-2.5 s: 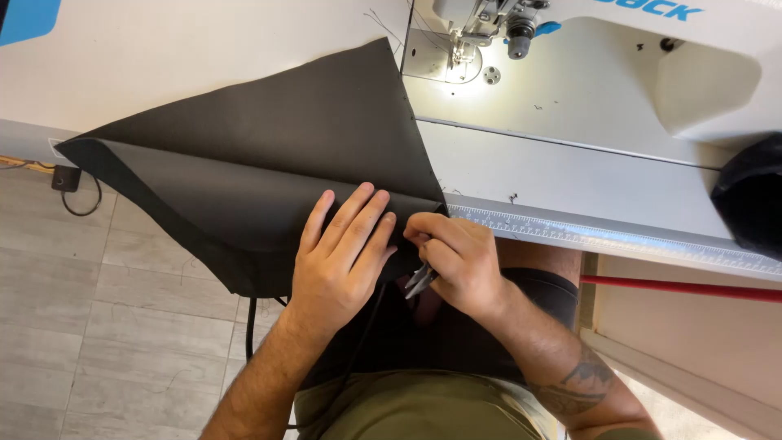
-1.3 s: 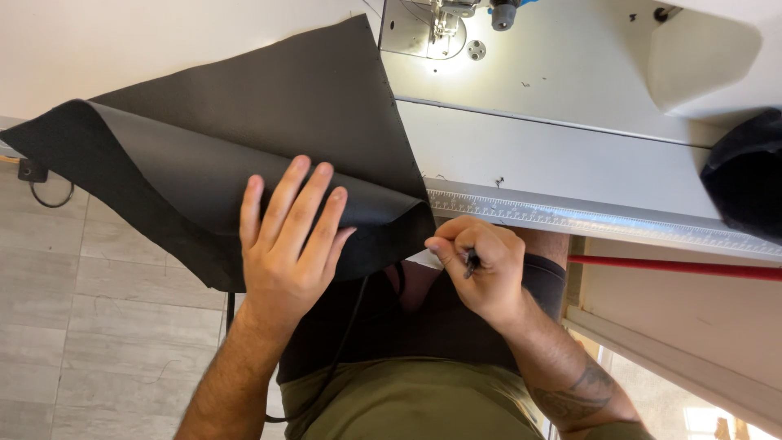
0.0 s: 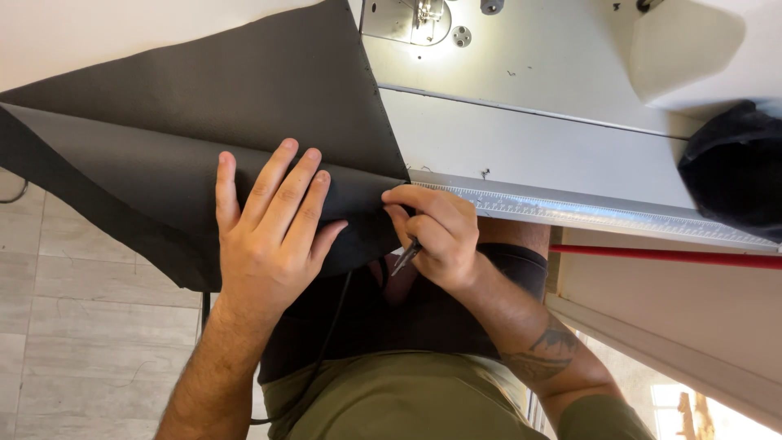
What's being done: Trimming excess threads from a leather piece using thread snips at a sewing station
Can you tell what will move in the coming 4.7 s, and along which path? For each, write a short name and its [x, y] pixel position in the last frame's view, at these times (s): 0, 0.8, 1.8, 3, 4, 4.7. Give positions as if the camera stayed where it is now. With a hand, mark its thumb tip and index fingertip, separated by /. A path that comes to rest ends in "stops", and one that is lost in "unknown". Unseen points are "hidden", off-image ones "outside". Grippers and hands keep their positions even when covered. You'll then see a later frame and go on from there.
black thread snips: [407, 255] [422, 280] [406, 252] [466, 252] [386, 297] [371, 260]
left hand: [349, 212]/[324, 181] [344, 197]/[323, 175] [339, 204]/[335, 173] [297, 263]/[275, 227] [325, 235]/[352, 221] [331, 244]/[323, 217]
right hand: [388, 203]/[415, 233] [389, 246]/[421, 258] [385, 200]/[415, 236] [417, 226]/[457, 252] [354, 266]/[377, 283] [354, 215]/[374, 243]

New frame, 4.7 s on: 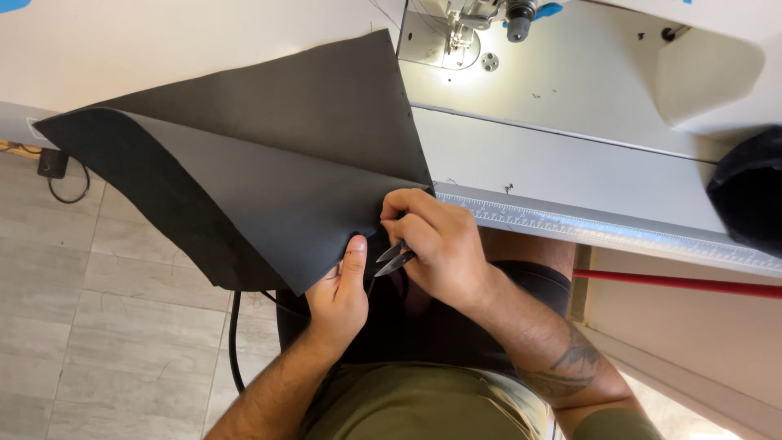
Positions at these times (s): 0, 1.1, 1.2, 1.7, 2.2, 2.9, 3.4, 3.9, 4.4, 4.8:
black thread snips: [396, 257] [388, 266] [388, 270] [408, 273] [370, 279] [391, 293] [368, 287] [376, 327] [405, 282] [382, 273]
left hand: [358, 245]/[352, 220] [365, 248]/[353, 231] [368, 255]/[357, 235] [363, 258]/[342, 234] [341, 269]/[333, 247] [314, 276]/[321, 244] [308, 276]/[327, 266] [282, 255]/[322, 230] [331, 247]/[318, 221] [346, 254]/[337, 244]
right hand: [382, 214]/[399, 240] [380, 225]/[383, 235] [376, 227]/[381, 239] [383, 237]/[383, 240] [360, 240]/[355, 245] [363, 271]/[372, 271] [343, 252]/[344, 256] [346, 315]/[356, 314] [377, 250]/[378, 249] [365, 236]/[369, 239]

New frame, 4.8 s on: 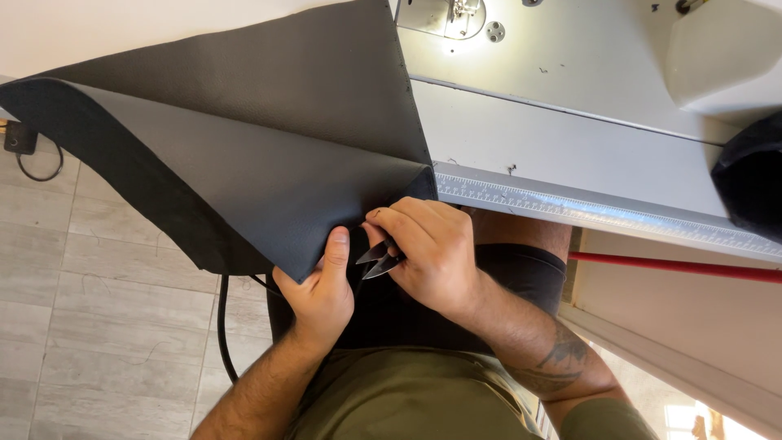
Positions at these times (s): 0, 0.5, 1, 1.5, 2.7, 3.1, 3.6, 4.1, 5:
black leather piece: [244, 132] [246, 134] [245, 131] [255, 128] [274, 130] [287, 133] [271, 138] [267, 136] [254, 135]
black thread snips: [382, 257] [392, 271] [376, 273] [379, 276] hidden hidden hidden hidden hidden
left hand: [342, 236]/[332, 225] [338, 235]/[331, 229] [338, 232]/[332, 226] [361, 235]/[361, 212] [471, 301]/[479, 306] [462, 283]/[472, 274] [468, 286]/[473, 276] [451, 267]/[455, 254] [464, 281]/[478, 276]
right hand: [364, 217]/[368, 220] [367, 231]/[377, 228] [371, 218]/[362, 213] [388, 239]/[377, 248] [389, 247]/[391, 239] [386, 244]/[394, 244] [397, 246]/[398, 247] [391, 250]/[400, 251] [399, 245]/[404, 246]

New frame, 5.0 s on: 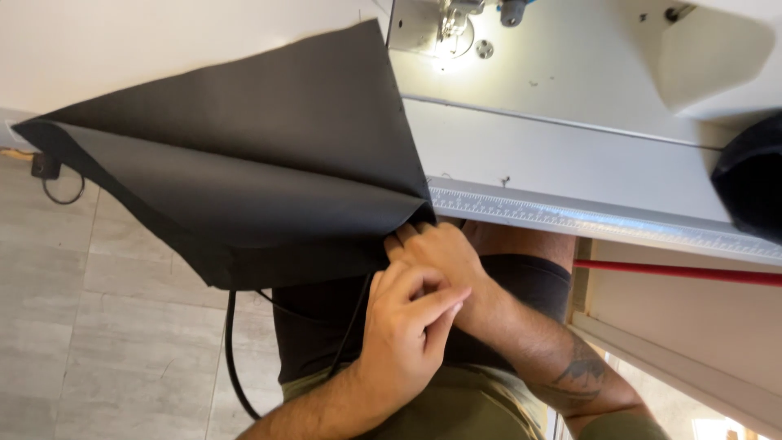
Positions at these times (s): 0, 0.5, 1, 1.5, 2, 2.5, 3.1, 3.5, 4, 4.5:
black leather piece: [257, 159] [254, 157] [259, 162] [259, 164] [270, 163] [272, 163] [280, 160] stops
black thread snips: hidden [390, 276] [407, 279] [397, 308] [456, 268] [455, 269] [440, 225] [430, 223] [453, 256] [463, 258]
left hand: [457, 296]/[471, 291] [480, 352]/[484, 345] [304, 269]/[262, 243] [297, 289]/[285, 329] [341, 315]/[279, 263] [380, 250]/[389, 275] [351, 246]/[356, 247] [349, 249]/[348, 246] [349, 249]/[367, 247] [417, 250]/[402, 227]
right hand: [399, 260]/[403, 261] [403, 276]/[405, 262] [396, 271]/[396, 269] [378, 290]/[389, 286] [432, 241]/[441, 236] [415, 239]/[434, 259] [396, 224]/[394, 215] [391, 229]/[390, 233] [419, 240]/[411, 246] [434, 245]/[433, 249]

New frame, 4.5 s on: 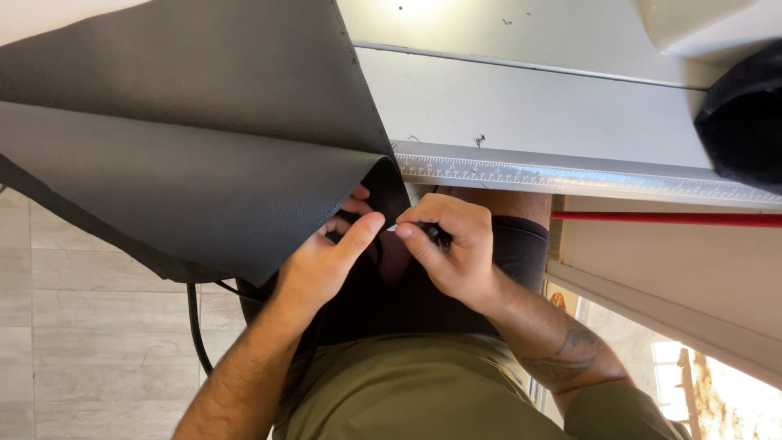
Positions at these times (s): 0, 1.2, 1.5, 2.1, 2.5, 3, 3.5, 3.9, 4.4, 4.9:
black leather piece: [208, 130] [208, 141] [184, 138] [190, 139] [194, 141] [193, 141] [176, 144] [176, 147] stops
black thread snips: [433, 233] [404, 145] [376, 149] [469, 110] [403, 165] [432, 78] [348, 76] [392, 58] [355, 81] [339, 93]
left hand: [384, 225]/[366, 200] [307, 229]/[276, 199] [304, 235]/[286, 201] [308, 241]/[293, 208] [307, 243]/[288, 208] [313, 242]/[294, 206] [309, 237]/[287, 210] stops
right hand: [399, 222]/[399, 226] [421, 145]/[385, 125] [383, 145]/[388, 135] [442, 111]/[443, 104] [403, 154]/[403, 145] [421, 89]/[411, 66] [379, 74]/[369, 68] [391, 82]/[388, 54] [389, 79]/[334, 47] [371, 63]/[296, 16]

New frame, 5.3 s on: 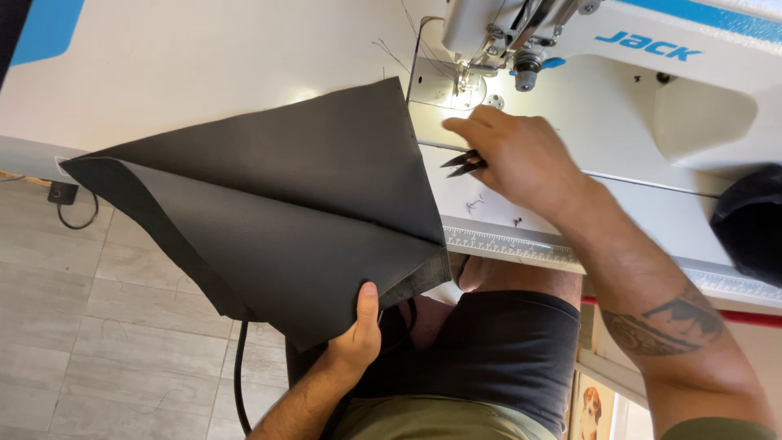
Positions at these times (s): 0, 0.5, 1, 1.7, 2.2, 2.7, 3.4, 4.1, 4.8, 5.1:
black thread snips: [467, 163] [442, 144] [404, 146] [447, 144] [411, 118] [454, 149] [487, 198] [478, 231] [467, 237] [465, 237]
left hand: [370, 290]/[350, 264] [369, 290]/[348, 263] [372, 289]/[348, 261] [371, 288]/[349, 261] [370, 290]/[351, 263] [375, 293]/[361, 265] [381, 147]/[376, 124] [401, 96]/[397, 95] [357, 42]/[343, 51] [382, 72]/[378, 84]
right hand: [480, 165]/[449, 122] [454, 148]/[443, 137] [428, 148]/[425, 138] [454, 152]/[459, 141] [424, 124]/[415, 116] [436, 152]/[451, 145] [459, 200]/[458, 184] [454, 215]/[458, 213] stops

